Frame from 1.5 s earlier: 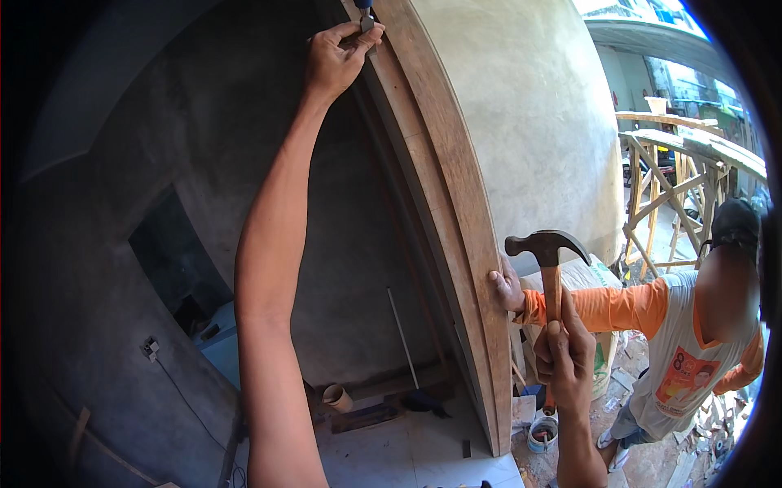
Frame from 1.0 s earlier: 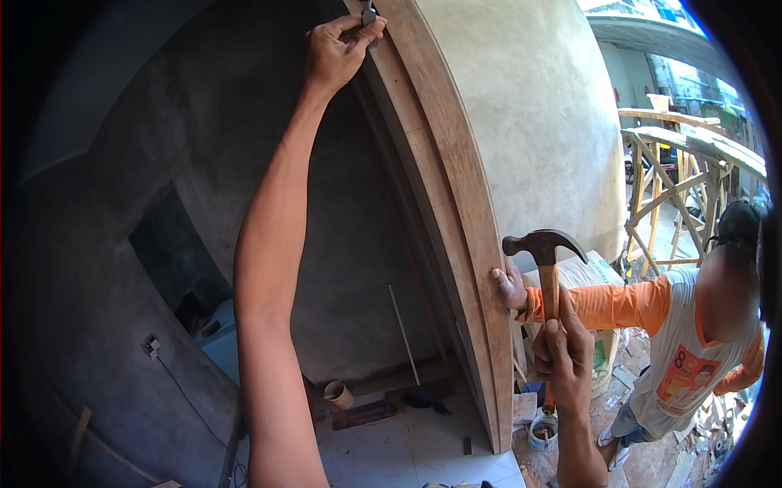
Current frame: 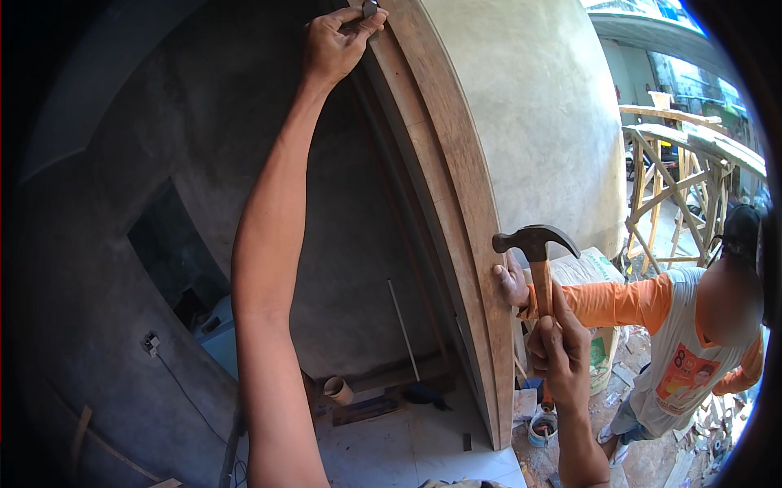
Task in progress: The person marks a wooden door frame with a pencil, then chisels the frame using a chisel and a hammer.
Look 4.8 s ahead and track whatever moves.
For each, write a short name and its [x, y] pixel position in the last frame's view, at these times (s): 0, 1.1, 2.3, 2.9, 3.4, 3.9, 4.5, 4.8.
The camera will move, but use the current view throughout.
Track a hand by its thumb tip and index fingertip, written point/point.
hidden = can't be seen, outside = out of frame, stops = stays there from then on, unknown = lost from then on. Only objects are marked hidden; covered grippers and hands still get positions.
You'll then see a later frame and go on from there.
claw hammer with wooden handle: [542, 289] hidden [620, 211] [603, 213] [587, 213] [581, 210] [578, 205] [584, 155]
chisel with blue handle: [369, 5] outside outside outside [383, 4] [384, 3] [386, 1] outside
left hand: [383, 12]/[379, 17] [395, 18]/[391, 17] [395, 12]/[388, 7] [397, 13]/[390, 8] [395, 14]/[380, 23] [396, 10]/[380, 21] [398, 14]/[385, 15] [405, 16]/[395, 15]
right hand: [547, 317]/[551, 276] outside [618, 253]/[633, 197] [601, 253]/[612, 199] [589, 252]/[598, 199] [581, 250]/[591, 197] [579, 244]/[590, 190] [595, 194]/[602, 139]

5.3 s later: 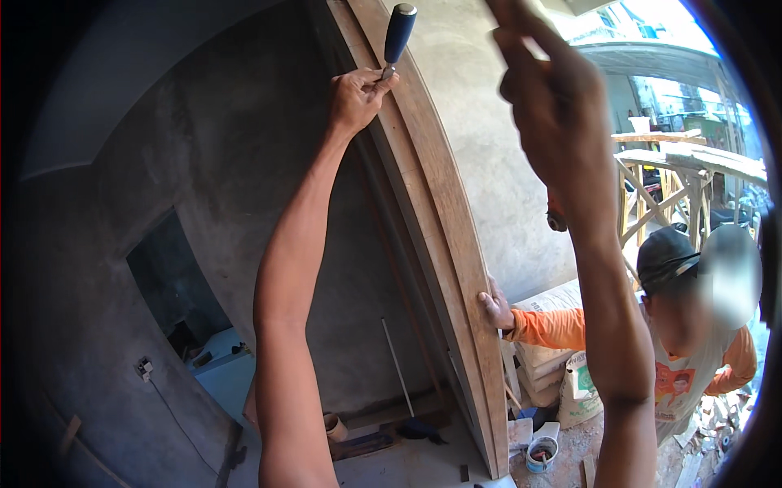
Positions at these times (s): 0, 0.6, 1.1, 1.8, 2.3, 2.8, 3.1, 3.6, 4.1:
claw hammer with wooden handle: [508, 15] [615, 197] [566, 234] [562, 247] [551, 249] [543, 184] [604, 38] [628, 204] [517, 329]
chisel with blue handle: [393, 51] [379, 49] [374, 50] [388, 50] [387, 58] [398, 54] [401, 49] [321, 47] [277, 50]
left hand: [398, 72]/[394, 69] [386, 71]/[384, 69] [394, 68]/[389, 64] [399, 68]/[393, 62] [399, 68]/[393, 62] [396, 72]/[388, 68] [403, 74]/[399, 69] [361, 64]/[362, 66] [306, 62]/[303, 55]
right hand: [569, 5]/outside [618, 235]/[626, 185] [565, 267]/[576, 219] [561, 282]/[567, 233] [553, 280]/[561, 234] [544, 216]/[552, 167] [567, 59]/[552, 36] [624, 236]/[636, 190] [519, 354]/[527, 313]

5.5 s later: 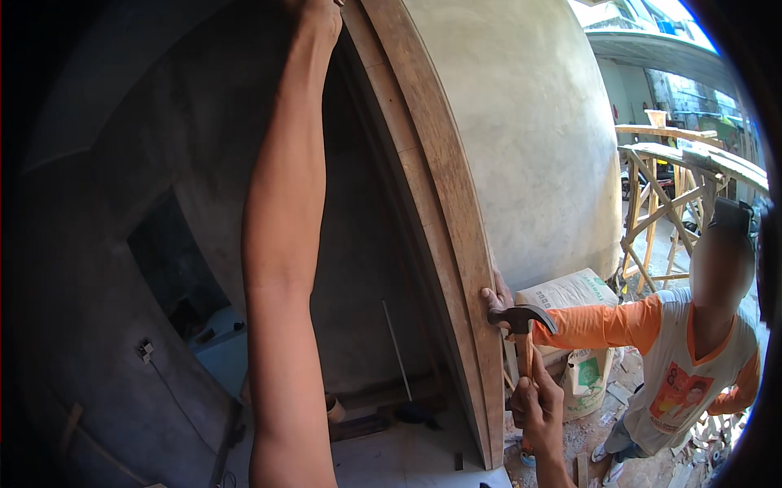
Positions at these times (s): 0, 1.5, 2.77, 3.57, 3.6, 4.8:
claw hammer with wooden handle: [525, 360] [511, 361] [541, 65] [594, 63] [591, 64] [556, 75]
chisel with blue handle: [336, 4] [346, 2] outside outside stops
right hand: [523, 378]/[529, 345] [510, 381]/[513, 351] outside [579, 51]/[579, 2] [577, 58]/[577, 5] [556, 95]/[557, 47]

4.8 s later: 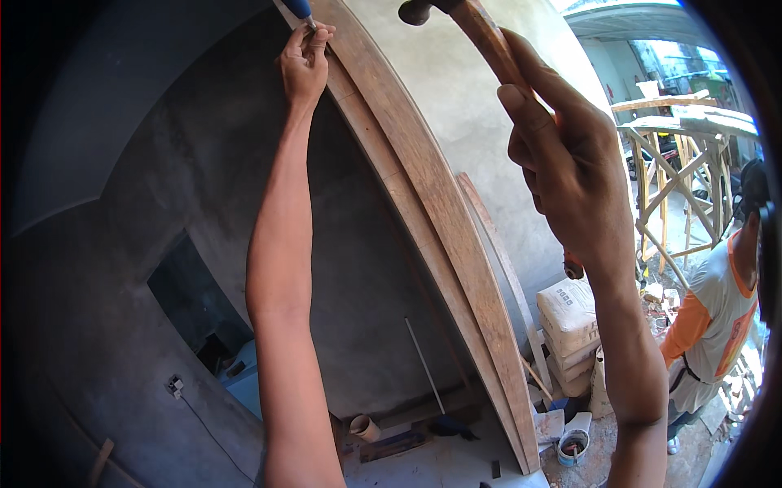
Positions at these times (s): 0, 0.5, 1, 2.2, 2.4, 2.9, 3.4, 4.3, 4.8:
claw hammer with wooden handle: [503, 67] [450, 29] [533, 113] [594, 102] [590, 99] [574, 106] [437, 3] [683, 98] [624, 131]
chisel with blue handle: [304, 13] [308, 11] [321, 10] [301, 21] [299, 19] [306, 22] [319, 17] [315, 26] [309, 31]
left hand: [326, 26]/[326, 24] [328, 26]/[328, 23] [334, 25]/[336, 26] [321, 32]/[324, 32] [322, 30]/[324, 30] [322, 34]/[324, 36] [338, 31]/[338, 29] [330, 36]/[330, 33] [335, 39]/[335, 38]
right hand: [503, 89]/[502, 38] [465, 26]/outside outside [603, 132]/[597, 88] [601, 133]/[596, 88] [584, 137]/[580, 92] [457, 31]/outside [675, 124]/[651, 97] [631, 162]/[634, 118]

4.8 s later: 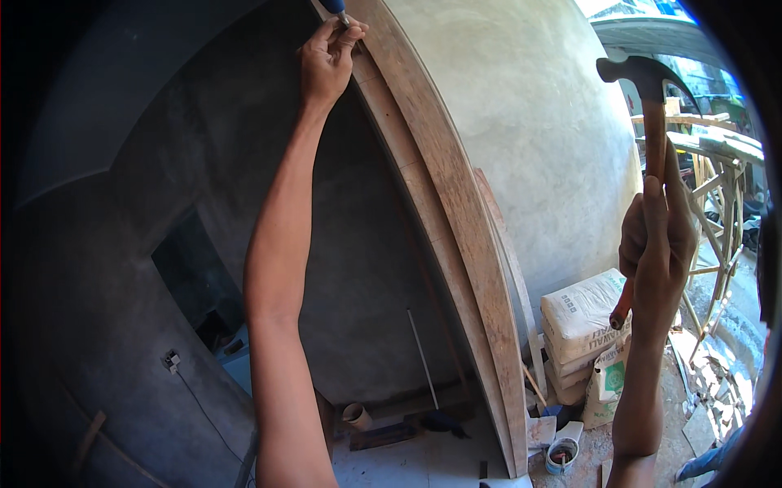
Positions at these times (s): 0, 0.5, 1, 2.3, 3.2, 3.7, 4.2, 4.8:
claw hammer with wooden handle: [655, 152] [642, 156] [586, 88] [666, 213] [609, 182] outside [714, 216] [663, 241]
chisel with blue handle: [338, 11] [345, 12] [360, 7] [327, 15] [359, 17] [375, 11] [347, 9] [346, 24]
left hand: [365, 22]/[364, 21] [364, 23]/[364, 28] [373, 22]/[372, 19] [360, 32]/[362, 30] [375, 33]/[375, 30] [384, 33]/[381, 30] [369, 26]/[373, 24] [372, 37]/[372, 36]
right hand: [659, 185]/[665, 140] [643, 187]/[645, 145] [599, 119]/[601, 68] [664, 234]/[672, 200] [613, 213]/[620, 171] [531, 28]/[524, 3] [697, 245]/[715, 198] [657, 265]/[666, 232]

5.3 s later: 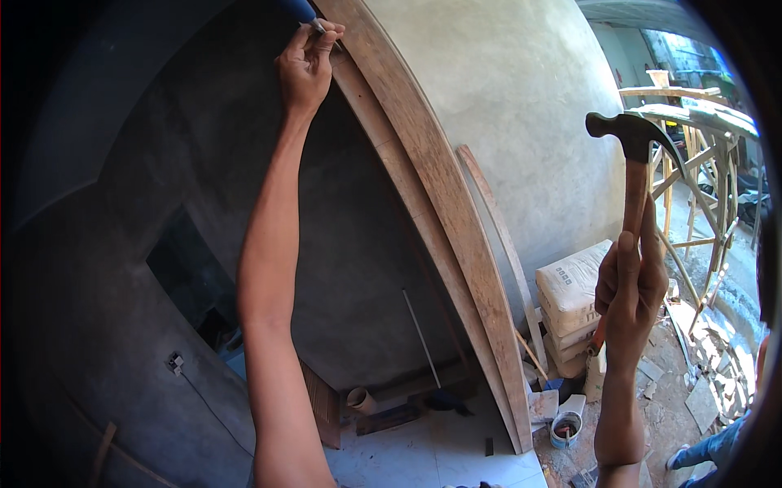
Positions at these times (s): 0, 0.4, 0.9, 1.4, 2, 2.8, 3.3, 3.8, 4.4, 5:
claw hammer with wooden handle: [633, 207] [605, 185] outside [707, 201] [647, 232] [592, 179] outside [643, 314] [597, 376] [532, 434]
chisel with blue handle: [307, 16] [318, 18] [336, 7] [342, 9] [308, 24] [337, 20] [352, 11] [394, 24] [334, 183] [469, 419]
left hand: [333, 28]/[335, 23] [342, 27]/[343, 23] [352, 25]/[350, 22] [345, 29]/[346, 25] [340, 38]/[342, 34] [350, 35]/[349, 32] [362, 33]/[358, 32] [367, 38]/[365, 29] [316, 209]/[323, 189] [449, 400]/[460, 394]
right hand: [630, 235]/[643, 193] [608, 215]/[618, 170] unknown

